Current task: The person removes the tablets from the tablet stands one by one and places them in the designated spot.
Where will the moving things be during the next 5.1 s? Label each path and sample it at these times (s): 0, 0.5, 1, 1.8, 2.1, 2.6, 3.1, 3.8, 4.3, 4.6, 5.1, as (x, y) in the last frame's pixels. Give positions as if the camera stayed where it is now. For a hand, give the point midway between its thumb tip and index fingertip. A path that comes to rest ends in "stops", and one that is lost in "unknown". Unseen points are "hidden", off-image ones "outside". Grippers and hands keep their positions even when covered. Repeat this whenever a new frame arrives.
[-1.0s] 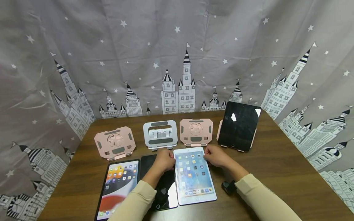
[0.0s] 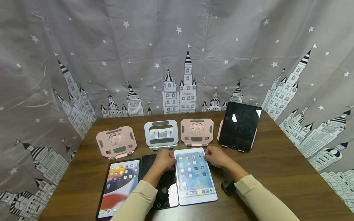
left hand: (174, 162) (173, 162) (174, 163) (179, 160) (190, 150) (212, 135) (226, 119) (228, 112) stops
right hand: (206, 158) (206, 159) (206, 160) (208, 156) (218, 149) (247, 137) (261, 126) (262, 120) stops

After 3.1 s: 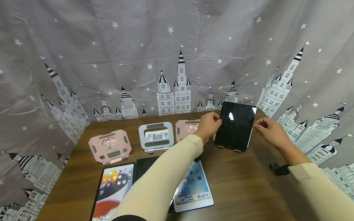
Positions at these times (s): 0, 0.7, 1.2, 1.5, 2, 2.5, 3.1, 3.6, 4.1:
black tablet with dark screen: (236, 126) (236, 126) (235, 126) (236, 127) (236, 127) (237, 127) (239, 127) (235, 130) (231, 137)
left hand: (221, 119) (223, 112) (223, 112) (223, 112) (223, 112) (222, 113) (224, 113) (219, 117) (215, 125)
right hand: (256, 125) (257, 119) (256, 119) (256, 119) (257, 119) (257, 120) (259, 119) (255, 119) (252, 123)

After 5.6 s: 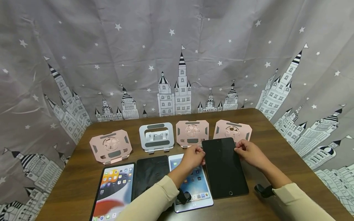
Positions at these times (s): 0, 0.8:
black tablet with dark screen: (224, 167) (225, 177)
left hand: (205, 154) (204, 164)
right hand: (237, 150) (234, 160)

